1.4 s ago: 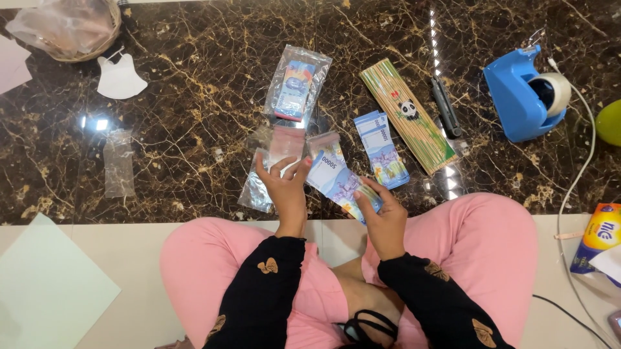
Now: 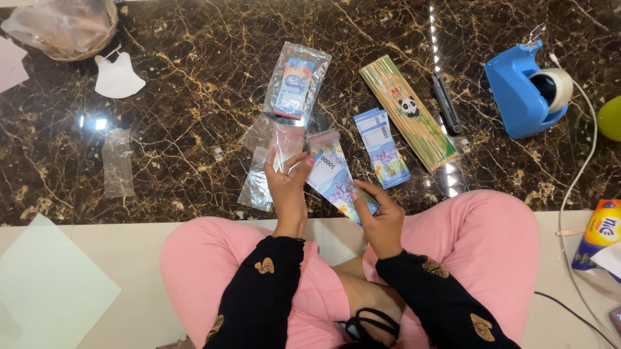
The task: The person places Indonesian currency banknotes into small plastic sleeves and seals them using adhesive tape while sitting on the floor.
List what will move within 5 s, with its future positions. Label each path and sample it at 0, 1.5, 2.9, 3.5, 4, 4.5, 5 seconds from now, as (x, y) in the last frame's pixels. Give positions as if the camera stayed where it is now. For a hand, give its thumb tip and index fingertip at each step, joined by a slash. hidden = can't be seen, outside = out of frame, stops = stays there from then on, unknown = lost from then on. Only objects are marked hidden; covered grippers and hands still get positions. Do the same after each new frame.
blue 50000 rupiah banknote: (341, 189) (344, 186) (339, 182) (330, 180) (330, 179) (348, 178) (368, 161)
clear plastic sleeve: (273, 145) (308, 169) (326, 175) (330, 180) (330, 179) (348, 178) (368, 161)
left hand: (311, 161)/(273, 150) (334, 173)/(323, 164) (339, 174)/(334, 163) (346, 179)/(342, 173) (352, 179)/(345, 172) (313, 168)/(310, 162) (338, 180)/(333, 175)
right hand: (353, 195)/(355, 182) (354, 190)/(362, 175) (345, 197)/(351, 188) (349, 199)/(356, 188) (345, 195)/(357, 190) (359, 189)/(374, 187) (361, 188)/(344, 183)

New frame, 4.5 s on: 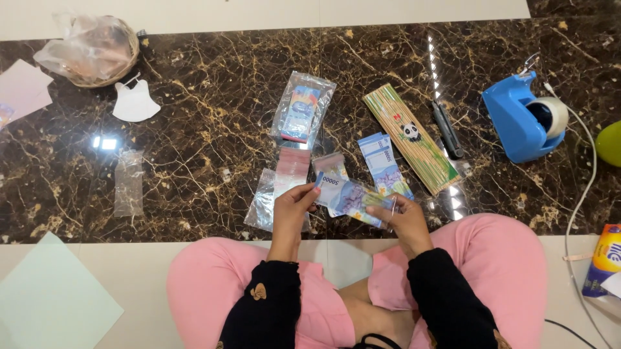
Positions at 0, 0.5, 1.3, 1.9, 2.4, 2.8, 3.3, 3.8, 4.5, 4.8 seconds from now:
blue 50000 rupiah banknote: (353, 200) (375, 185) (375, 196) (358, 254) stops
clear plastic sleeve: (353, 200) (375, 185) (375, 196) (358, 254) stops
blue 50000 rupiah banknote: (386, 172) (386, 172) (386, 172) (388, 178) (397, 178) (396, 192) (412, 193) (386, 218) (386, 228) (385, 234)
clear plastic sleeve: (262, 202) (262, 202) (262, 202) (267, 188) (260, 189) (300, 208) (330, 207) (349, 246) (356, 199) (343, 217)
left hand: (319, 190)/(315, 184) (343, 202)/(337, 197) (352, 214)/(344, 213) (275, 201)/(256, 191) (250, 196)/(246, 190) (285, 209)/(285, 191) (319, 210)/(319, 184) (345, 236)/(350, 189) (340, 204)/(303, 181) (375, 223)/(358, 208)
right hand: (363, 210)/(378, 209) (366, 209)/(349, 204) (407, 182)/(405, 163) (386, 194)/(404, 178) (407, 189)/(412, 191) (416, 190)/(417, 194) (429, 193)/(430, 176) (373, 221)/(383, 205) (393, 209)/(389, 209) (376, 218)/(376, 216)

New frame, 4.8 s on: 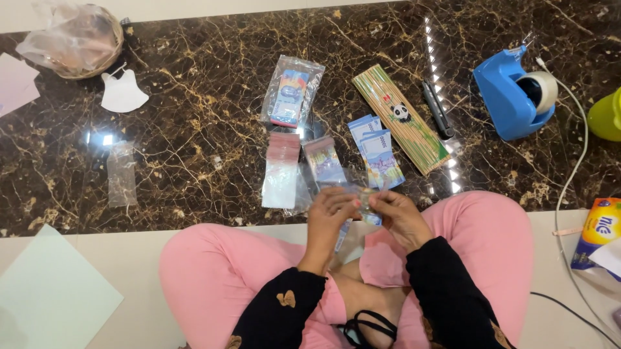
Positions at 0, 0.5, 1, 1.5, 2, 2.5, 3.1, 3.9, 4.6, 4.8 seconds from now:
blue 50000 rupiah banknote: (357, 205) (361, 186) (362, 188) (351, 188) (355, 190) (366, 202) (378, 237) (375, 218) (360, 205) (347, 189)
clear plastic sleeve: (327, 196) (300, 185) (278, 180) (275, 184) (276, 182) (289, 177) (328, 177) (328, 174) (329, 176) (304, 176)
left hand: (360, 202)/(344, 189) (337, 192)/(336, 193) (318, 181)/(315, 180) (318, 182)/(313, 179) (321, 179)/(314, 177) (335, 187)/(329, 176) (357, 207)/(356, 191) (360, 203)/(354, 187) (351, 194)/(345, 187) (331, 181)/(326, 179)
right hand: (364, 198)/(365, 196) (374, 196)/(382, 180) (373, 197)/(376, 184) (367, 199)/(368, 186) (364, 202)/(370, 182) (375, 205)/(377, 179) (371, 203)/(369, 180) (369, 200)/(372, 177) (368, 206)/(367, 179) (369, 201)/(370, 193)

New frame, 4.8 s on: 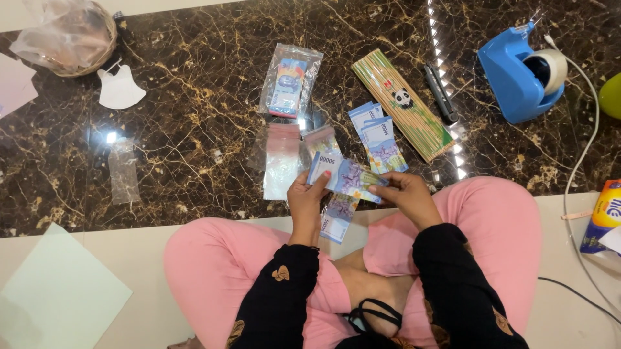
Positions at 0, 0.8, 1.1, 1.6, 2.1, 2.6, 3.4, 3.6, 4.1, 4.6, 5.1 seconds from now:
blue 50000 rupiah banknote: (347, 178) (338, 177) (335, 180) (331, 178) (324, 177) (331, 176) (367, 165) (369, 177) (341, 215) stops
clear plastic sleeve: (303, 167) (336, 176) (335, 180) (331, 178) (324, 177) (331, 176) (367, 165) (369, 177) (341, 215) stops
clear plastic sleeve: hidden hidden hidden hidden hidden hidden (281, 164) (281, 164) (299, 184) (303, 215) (344, 207)
left hand: (331, 171)/(326, 169) (349, 178)/(341, 178) (339, 175)/(329, 163) (343, 189)/(336, 181) (346, 189)/(334, 178) (337, 174)/(326, 165) (340, 184)/(333, 180) (312, 175)/(308, 173) (299, 185)/(277, 195) (299, 200)/(293, 196) (332, 220)/(331, 208)
right hand: (371, 190)/(372, 182) (357, 188)/(361, 180) (355, 191)/(360, 181) (353, 193)/(357, 187) (357, 191)/(360, 187) (364, 186)/(367, 180) (383, 163)/(382, 170) (386, 172)/(385, 172) (359, 212)/(360, 198) (369, 199)/(375, 193) (353, 191)/(354, 173)

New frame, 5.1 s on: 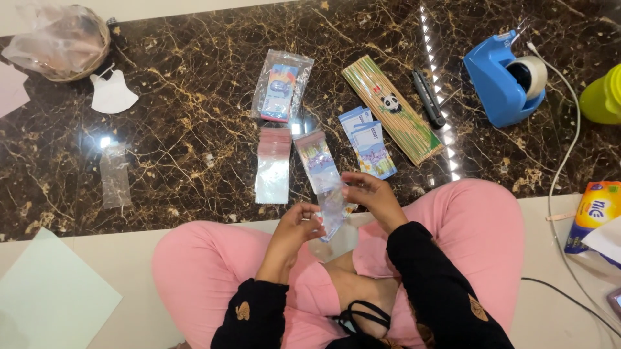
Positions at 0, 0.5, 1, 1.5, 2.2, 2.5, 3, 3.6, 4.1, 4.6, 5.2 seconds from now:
blue 50000 rupiah banknote: (374, 150) (374, 150) (374, 150) (349, 160) (317, 179) (332, 184) (340, 188) (330, 186) (323, 182) (323, 185) (339, 199)
clear plastic sleeve: (331, 208) (333, 219) (323, 201) (298, 192) (314, 206) (316, 212) (317, 213) (313, 211) (311, 212) (312, 213) (314, 215)
left hand: (319, 221)/(319, 210) (322, 239)/(311, 201) (317, 188)/(317, 187) (300, 182)/(302, 179) (319, 188)/(319, 185) (327, 196)/(328, 184) (327, 198)/(329, 187) (320, 192)/(322, 182) (320, 191)/(319, 192) (320, 189)/(318, 190) (330, 197)/(329, 190)
right hand: (339, 193)/(341, 175) (341, 191)/(340, 182) (381, 163)/(403, 159) (387, 167)/(390, 168) (399, 164)/(394, 161) (407, 165)/(396, 163) (407, 166)/(393, 162) (404, 169)/(386, 166) (392, 168)/(384, 165) (394, 169)/(382, 168) (390, 175)/(378, 176)

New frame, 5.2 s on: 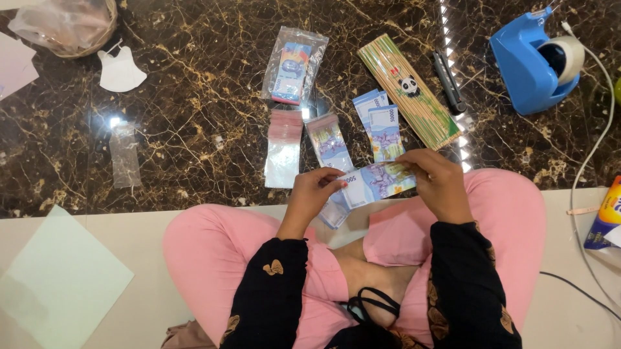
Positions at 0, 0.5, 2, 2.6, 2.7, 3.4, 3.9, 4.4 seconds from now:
blue 50000 rupiah banknote: (378, 182) (366, 187) (360, 159) (341, 169) (340, 168) (332, 168) (327, 164) (326, 164)
clear plastic sleeve: (328, 201) (328, 201) (311, 145) (296, 153) (298, 152) (324, 163) stops
left hand: (345, 183)/(343, 175) (347, 181)/(345, 173) (332, 160)/(323, 147) (318, 159)/(314, 148) (320, 159)/(314, 148) (336, 165)/(330, 158) (335, 177)/(329, 179) (335, 177)/(328, 180)
right hand: (410, 160)/(397, 162) (393, 165)/(382, 163) (356, 168)/(369, 160) (346, 174)/(355, 164) (345, 173)/(354, 163) (344, 177)/(351, 168) (343, 179)/(351, 171) (348, 180)/(352, 172)

